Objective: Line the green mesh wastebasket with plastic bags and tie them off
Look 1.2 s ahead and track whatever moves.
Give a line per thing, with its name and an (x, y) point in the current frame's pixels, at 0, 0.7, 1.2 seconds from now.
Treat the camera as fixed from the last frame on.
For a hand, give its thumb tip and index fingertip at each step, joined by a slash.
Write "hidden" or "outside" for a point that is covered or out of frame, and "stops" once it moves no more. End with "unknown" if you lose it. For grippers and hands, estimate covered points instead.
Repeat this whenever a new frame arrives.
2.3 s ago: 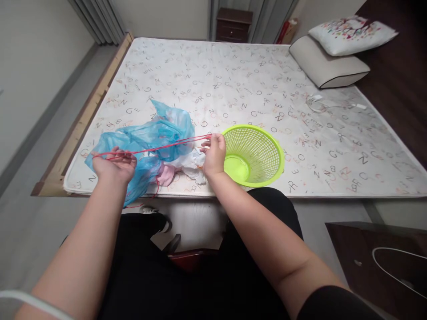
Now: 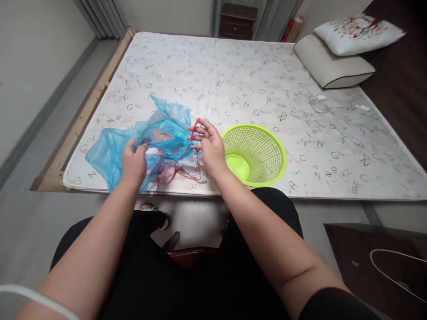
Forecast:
blue plastic bag with red drawstring: (167, 136) (174, 136) (175, 143)
left hand: (149, 145)/(147, 142) (157, 142)/(155, 143) unknown
right hand: (199, 136)/(198, 121) (182, 165)/(167, 157) (196, 152)/(200, 137)

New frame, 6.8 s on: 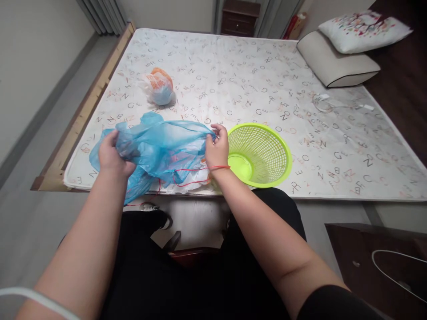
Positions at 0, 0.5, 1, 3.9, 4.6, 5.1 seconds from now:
blue plastic bag with red drawstring: (163, 145) (144, 152) (145, 156) (175, 154) (143, 156) (133, 155)
left hand: (122, 129)/(128, 132) (90, 127)/(92, 128) (104, 130)/(102, 126) (170, 156)/(170, 144) unknown
right hand: (209, 137)/(210, 122) (200, 139)/(194, 131) (174, 190)/(174, 192) (185, 158)/(184, 153) (165, 184)/(160, 187) (185, 163)/(181, 161)

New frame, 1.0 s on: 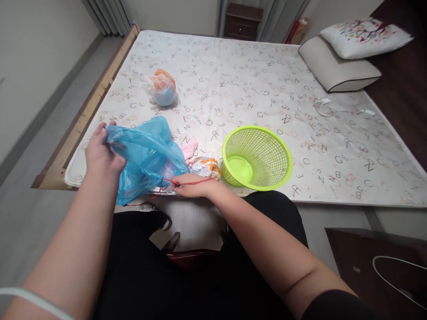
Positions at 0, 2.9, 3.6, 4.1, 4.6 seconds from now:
blue plastic bag with red drawstring: (147, 156) (176, 154) (145, 156) (134, 155) (161, 150)
left hand: (107, 130)/(106, 125) (172, 157)/(172, 144) unknown
right hand: (175, 190)/(175, 193) (187, 159)/(185, 154) (166, 184)/(161, 187) (186, 164)/(183, 162) (173, 161)/(177, 138)

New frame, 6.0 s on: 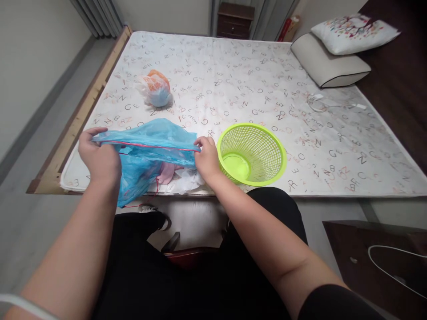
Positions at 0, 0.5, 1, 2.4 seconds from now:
blue plastic bag with red drawstring: (151, 149) (155, 152) (170, 159) (173, 158)
left hand: (114, 147)/(104, 128) (130, 141)/(123, 139) (163, 158)/(165, 150) (162, 158)/(163, 145)
right hand: (201, 153)/(195, 146) (186, 155)/(188, 140) (182, 148)/(185, 130) (192, 147)/(186, 138)

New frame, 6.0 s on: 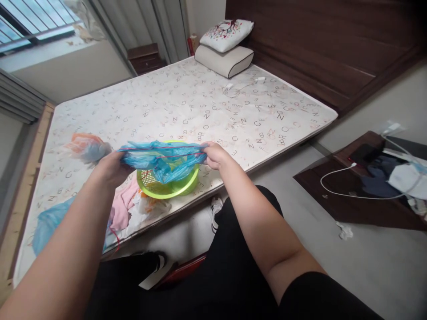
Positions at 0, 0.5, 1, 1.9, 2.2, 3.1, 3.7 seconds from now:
blue plastic bag with red drawstring: (165, 158) (165, 168) (167, 167) (170, 175) (170, 178) (170, 167) (169, 167)
right hand: (199, 153)/(198, 147) (213, 154)/(206, 145) (203, 153)/(201, 148) (199, 156)/(196, 151) (197, 152)/(193, 145) (206, 147)/(202, 141) (201, 145)/(197, 136)

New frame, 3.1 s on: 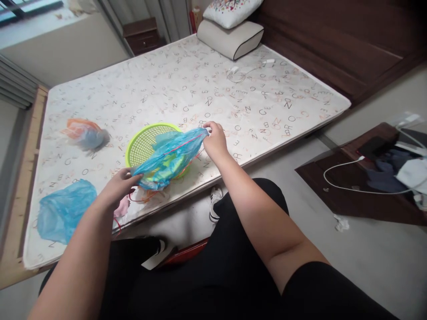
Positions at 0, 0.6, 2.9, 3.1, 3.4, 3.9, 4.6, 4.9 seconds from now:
left hand: (147, 177)/(141, 170) (109, 166)/(108, 157) (94, 168)/(94, 160) unknown
right hand: (206, 136)/(202, 128) (201, 133)/(197, 123) (198, 129)/(199, 130) (198, 114)/(203, 122) (189, 117)/(194, 132) (167, 176)/(163, 171) (154, 142)/(164, 153) (161, 140)/(168, 152)

